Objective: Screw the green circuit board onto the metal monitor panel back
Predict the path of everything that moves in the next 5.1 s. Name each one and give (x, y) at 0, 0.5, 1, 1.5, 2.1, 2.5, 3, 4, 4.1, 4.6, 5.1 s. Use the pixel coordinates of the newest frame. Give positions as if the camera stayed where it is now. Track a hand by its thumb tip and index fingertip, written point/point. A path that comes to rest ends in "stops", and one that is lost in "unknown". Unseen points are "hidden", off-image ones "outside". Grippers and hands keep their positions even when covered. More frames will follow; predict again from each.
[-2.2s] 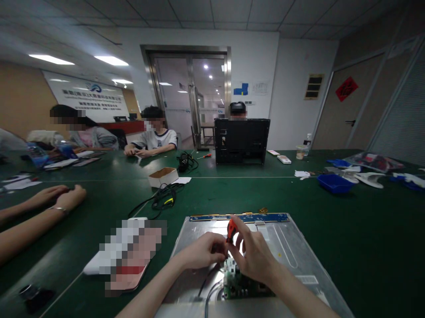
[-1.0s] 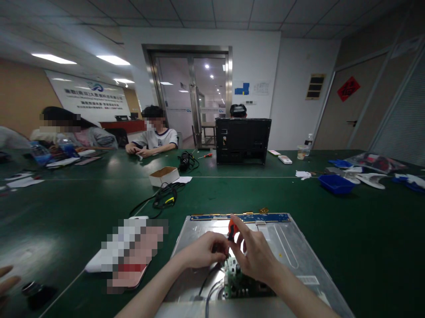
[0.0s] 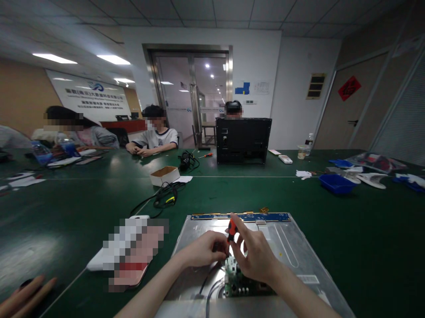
right hand: (233, 243)/(230, 214) (232, 244)/(230, 217) (231, 242)/(230, 214) (230, 241)/(230, 215) (231, 240)/(229, 218) (232, 239)/(231, 220) (232, 239)/(233, 218) (236, 236)/(230, 216) (237, 235)/(231, 214) (234, 237)/(237, 220) (236, 236)/(233, 217)

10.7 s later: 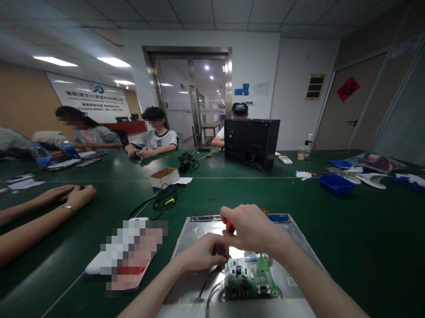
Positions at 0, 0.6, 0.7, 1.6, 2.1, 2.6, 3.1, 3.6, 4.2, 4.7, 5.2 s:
right hand: (225, 234)/(226, 228) (226, 235)/(227, 226) (222, 235)/(229, 227) (223, 240)/(226, 229) (218, 239)/(226, 227) (220, 233)/(228, 228) (221, 230)/(228, 229) (224, 232)/(225, 225) (223, 234)/(228, 227) (219, 233)/(226, 223) (223, 227)/(226, 219)

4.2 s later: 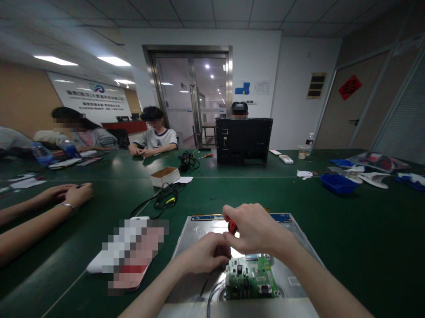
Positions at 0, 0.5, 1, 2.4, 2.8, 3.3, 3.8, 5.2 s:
red and black screwdriver: (232, 231) (232, 230) (233, 229) (232, 230) (233, 230) (232, 229) (236, 225) (238, 223)
left hand: (225, 264)/(230, 260) (224, 264)/(230, 262) (225, 263)/(229, 263) (224, 265)/(229, 261) (223, 264)/(230, 263) (223, 265)/(230, 262) (225, 265)/(230, 263) (219, 248)/(222, 250)
right hand: (224, 234)/(229, 227) (220, 233)/(227, 223) (224, 226)/(227, 219) (227, 229)/(228, 225) (224, 229)/(228, 223) (224, 229)/(227, 223) (229, 220)/(232, 217) (232, 218)/(235, 215)

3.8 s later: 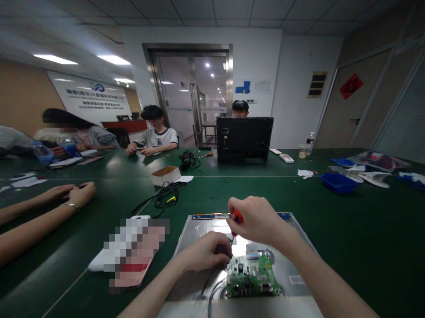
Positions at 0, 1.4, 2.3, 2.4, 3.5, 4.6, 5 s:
red and black screwdriver: (236, 223) (239, 222) (245, 218) (246, 217) (241, 243) (231, 254) (231, 255)
left hand: (226, 263)/(231, 262) (220, 247)/(223, 248) (224, 297)/(230, 297) (224, 298)/(231, 297) (224, 305)/(231, 301) (230, 303)/(227, 295) (226, 303)/(226, 294)
right hand: (229, 219)/(233, 216) (232, 217)/(236, 214) (237, 215)/(241, 210) (238, 214)/(242, 209) (232, 247)/(227, 231) (227, 264)/(219, 251) (227, 263)/(219, 252)

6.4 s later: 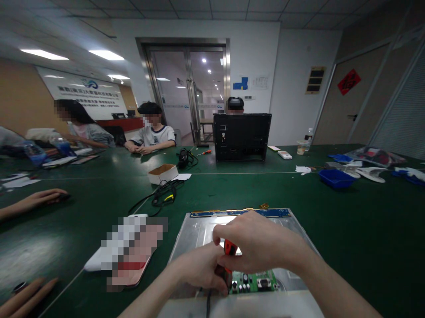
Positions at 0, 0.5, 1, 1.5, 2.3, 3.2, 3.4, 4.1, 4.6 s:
left hand: (223, 298)/(223, 291) (223, 297)/(224, 291) (223, 299)/(224, 289) (223, 298)/(223, 289) (223, 296)/(225, 289) (219, 293)/(222, 288) (220, 292)/(224, 287) (217, 291)/(223, 286) (222, 295)/(224, 287)
right hand: (224, 263)/(217, 250) (223, 267)/(216, 254) (225, 263)/(222, 256) (224, 263)/(222, 256) (229, 270)/(222, 257) (226, 266)/(222, 254) (228, 269)/(224, 256) (228, 276)/(223, 259) (223, 264)/(223, 251)

